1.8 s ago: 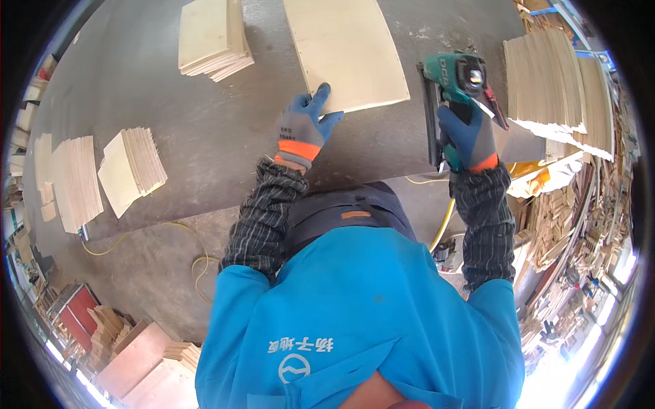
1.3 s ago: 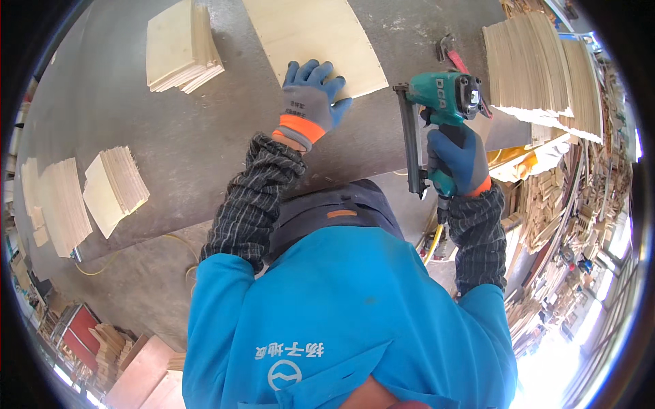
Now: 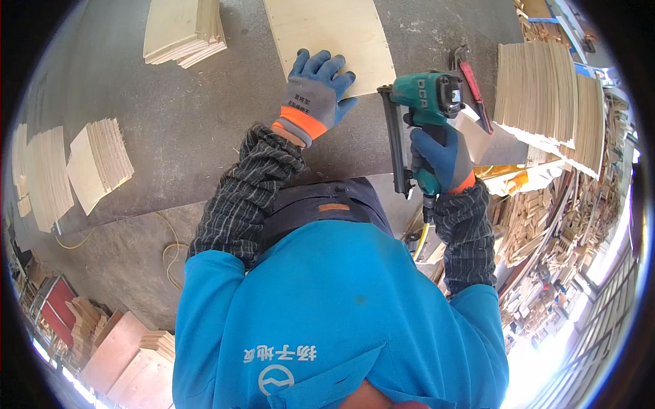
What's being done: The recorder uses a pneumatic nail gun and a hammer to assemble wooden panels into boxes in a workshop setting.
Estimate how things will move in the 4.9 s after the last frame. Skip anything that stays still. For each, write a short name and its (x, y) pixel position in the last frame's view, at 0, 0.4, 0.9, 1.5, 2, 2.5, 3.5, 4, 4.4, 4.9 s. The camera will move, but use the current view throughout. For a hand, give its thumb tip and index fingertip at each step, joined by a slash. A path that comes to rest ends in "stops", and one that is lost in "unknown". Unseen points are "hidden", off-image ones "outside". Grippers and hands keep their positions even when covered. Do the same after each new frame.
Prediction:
light plywood box: (330, 43) (331, 43) (334, 47) (332, 45) (332, 44) (330, 40) (339, 33) stops
teal pneumatic nail gun: (422, 118) (410, 118) (411, 125) (385, 122) (384, 127) (360, 126) (463, 177) (496, 222) (495, 236) (464, 249)
left hand: (353, 96)/(353, 77) (353, 97)/(352, 75) (325, 108)/(323, 80) (308, 107)/(312, 86) (311, 108)/(312, 86) (312, 108)/(314, 85) (401, 213)/(410, 156) (441, 233)/(453, 191) (407, 177)/(406, 156) (404, 182)/(409, 172)
right hand: (419, 132)/(412, 121) (405, 132)/(401, 126) (408, 141)/(400, 126) (377, 138)/(374, 129) (376, 143)/(374, 131) (354, 143)/(351, 128) (467, 192)/(459, 162) (499, 232)/(494, 207) (501, 246)/(499, 225) (471, 251)/(466, 249)

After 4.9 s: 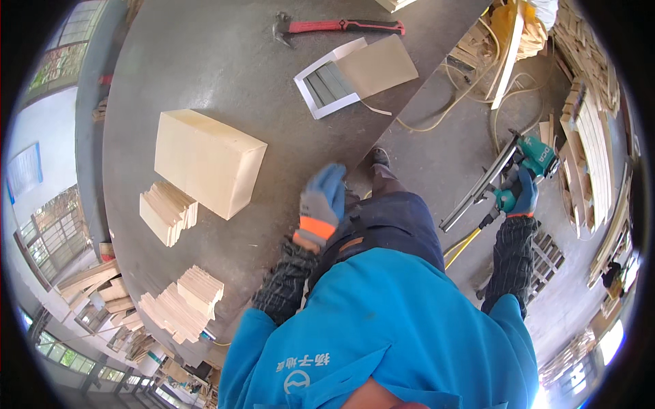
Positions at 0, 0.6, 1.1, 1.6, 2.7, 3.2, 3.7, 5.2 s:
teal pneumatic nail gun: (517, 172) (502, 194) (487, 225) (458, 245) (424, 276) (461, 266) (515, 255) (518, 236)
silver strip of nails: hidden hidden hidden hidden hidden (326, 36) hidden (496, 204)
left hand: (347, 186)/(347, 172) (338, 76)/(315, 62) (314, 67)/(314, 56) (334, 62)/(337, 59) (339, 51)/(341, 47) (336, 55)/(336, 50) (377, 130)/(395, 120) (469, 226)/(469, 207)
right hand: (525, 169)/(519, 170) (502, 194)/(498, 196) (485, 222)/(484, 223) (458, 243)/(455, 244) (425, 274)/(422, 272) (458, 264)/(454, 265) (512, 260)/(506, 255) (517, 275)/(513, 217)

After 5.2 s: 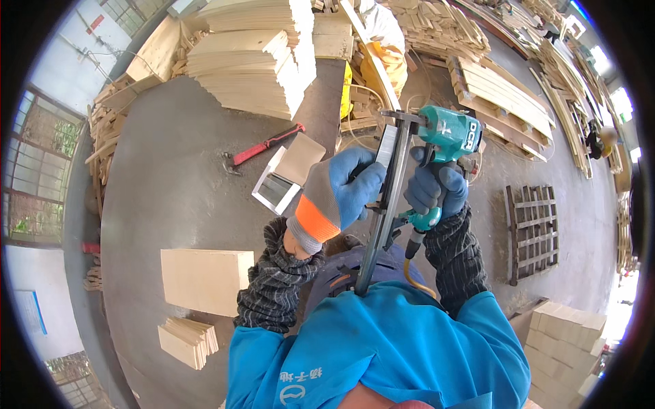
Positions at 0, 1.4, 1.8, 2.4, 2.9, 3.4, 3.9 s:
teal pneumatic nail gun: (428, 155) (421, 158) (419, 157) (427, 157) (434, 164) (435, 170) (436, 169)
silver strip of nails: (387, 146) (390, 156) (388, 153) (396, 153) (402, 153) (407, 162) hidden
left hand: (382, 167)/(381, 166) (392, 163)/(386, 177) (390, 167)/(385, 178) (390, 168)/(385, 175) (401, 172)/(394, 178) (403, 180)/(397, 185) (412, 179)/(402, 183)
right hand: (453, 172)/(417, 153) (439, 167)/(411, 158) (443, 170)/(408, 158) (444, 172)/(410, 159) (456, 178)/(424, 162) (460, 182)/(430, 166) (461, 181)/(431, 166)

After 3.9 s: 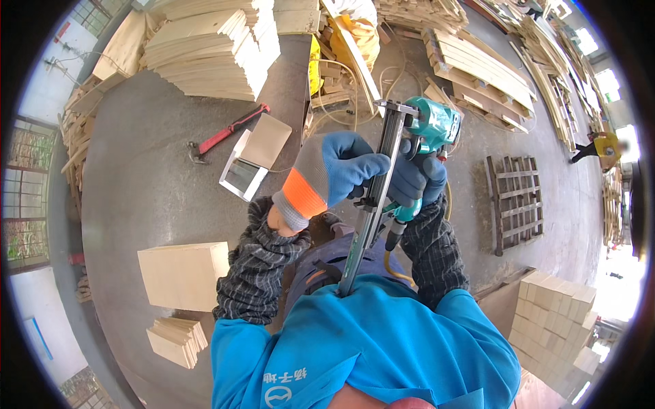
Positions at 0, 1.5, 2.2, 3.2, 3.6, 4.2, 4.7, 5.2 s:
light plywood box: (184, 275) (184, 275) (184, 275) (194, 282) stops
teal pneumatic nail gun: (411, 149) (367, 155) (275, 225) (226, 307) (226, 309) (227, 308) (226, 308) (223, 292)
left hand: (384, 163)/(373, 167) (318, 172)/(297, 152) (228, 312)/(204, 313) unknown
right hand: (441, 162)/(406, 146) (358, 195)/(365, 173) (283, 235)/(277, 226) (236, 318)/(237, 306) (237, 320)/(238, 308) (238, 320)/(238, 308) (236, 319)/(237, 307) (228, 303)/(232, 290)

